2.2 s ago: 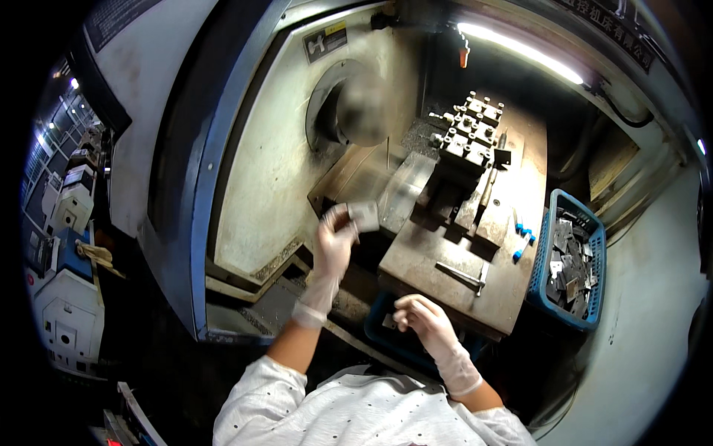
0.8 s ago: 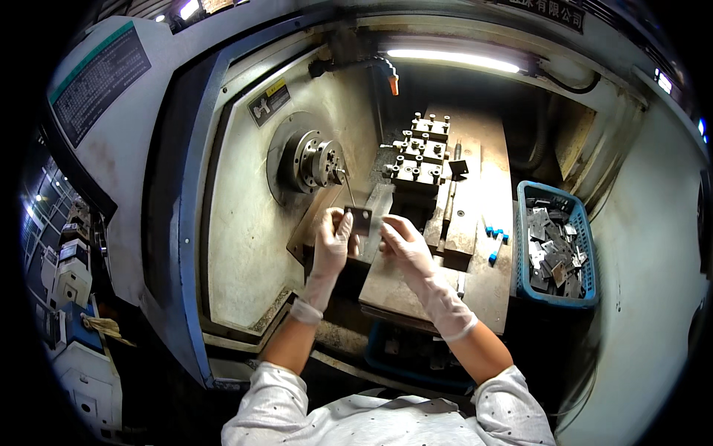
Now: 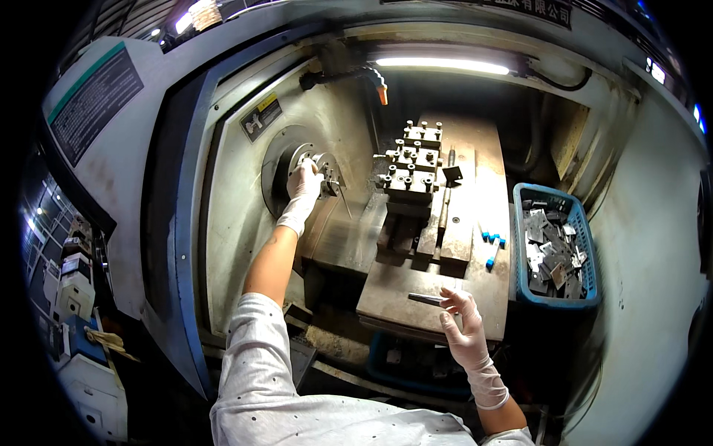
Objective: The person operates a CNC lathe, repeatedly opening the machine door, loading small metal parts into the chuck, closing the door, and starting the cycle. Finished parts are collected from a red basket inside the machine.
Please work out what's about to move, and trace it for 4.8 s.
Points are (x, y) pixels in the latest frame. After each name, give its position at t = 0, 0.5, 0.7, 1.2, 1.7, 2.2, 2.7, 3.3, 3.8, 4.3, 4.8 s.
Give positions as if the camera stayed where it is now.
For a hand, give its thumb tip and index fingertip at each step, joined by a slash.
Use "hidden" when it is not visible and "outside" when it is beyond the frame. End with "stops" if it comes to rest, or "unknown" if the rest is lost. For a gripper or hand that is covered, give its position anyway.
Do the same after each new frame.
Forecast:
L-shaped hex key: (344, 202) (344, 202) (344, 202) (342, 193) (345, 188) (348, 144) (347, 140) (348, 193) (347, 194) (340, 198) (349, 199)
left hand: (321, 175)/(314, 174) (318, 183)/(293, 153) (320, 188)/(300, 160) (328, 185)/(306, 156) (330, 186)/(310, 165) (331, 190)/(311, 168) (328, 190)/(309, 167) (328, 179)/(311, 160) (327, 158)/(324, 151) (326, 159)/(323, 152) (324, 163)/(319, 154)
right hand: (443, 315)/(445, 290) (427, 338)/(427, 321) (413, 336)/(409, 319) (341, 207)/(342, 194) (347, 190)/(347, 181) (343, 180)/(341, 157) (342, 170)/(342, 148) (345, 197)/(350, 202) (345, 203)/(350, 205) (339, 206)/(328, 223) (348, 206)/(346, 213)

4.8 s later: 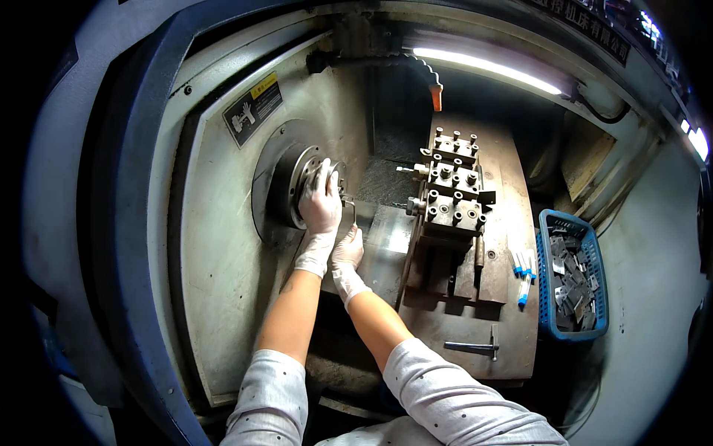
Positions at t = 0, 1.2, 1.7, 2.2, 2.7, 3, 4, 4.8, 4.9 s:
L-shaped hex key: (355, 214) (383, 204) hidden hidden hidden hidden hidden hidden hidden
round lathe chuck with plate fixture: (313, 185) (317, 181) (314, 219) (314, 219) hidden hidden hidden hidden hidden
left hand: (334, 173)/(328, 161) (346, 161)/(333, 155) (453, 374)/(434, 340) (123, 336)/(70, 317) unknown
right hand: (355, 222)/(350, 229) (379, 220)/(366, 252) (480, 316)/(478, 301) (410, 417)/(402, 412) outside unknown

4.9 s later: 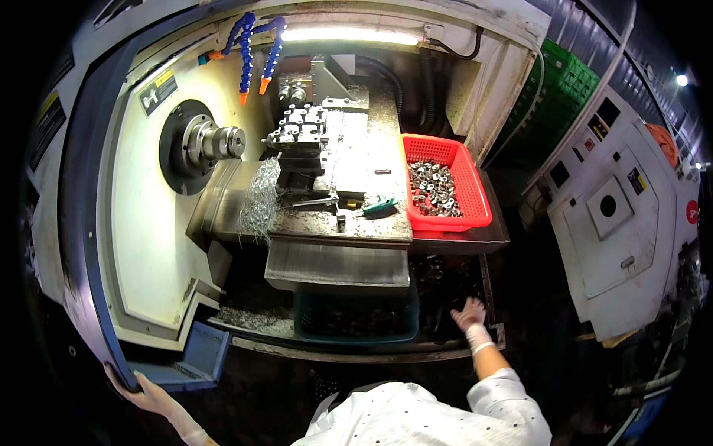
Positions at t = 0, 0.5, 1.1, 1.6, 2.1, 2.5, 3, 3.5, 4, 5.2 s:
blue sliding lathe door with windows: (80, 206) (84, 238) (97, 248) (99, 228) (75, 233) (75, 240) (80, 270) (86, 286) (95, 257) (106, 244)
green air blow gun with hose: hidden (498, 303) (238, 185) (268, 169) (446, 327) hidden hidden hidden hidden hidden
left hand: (128, 374)/(104, 366) (136, 376)/(109, 366) (144, 372)/(115, 360) (144, 367)/(114, 354) (127, 373)/(101, 365) (123, 371)/(97, 362) (131, 376)/(104, 368) (137, 381)/(109, 375) (144, 386)/(114, 379) unknown
right hand: (464, 301)/(471, 293) (479, 320)/(477, 299) (255, 159)/(239, 174) (280, 145)/(265, 161) (455, 310)/(465, 303) (371, 313)/(367, 309) (349, 311)/(346, 310) (323, 313)/(321, 303) (294, 334)/(288, 323) (245, 132)/(265, 131)

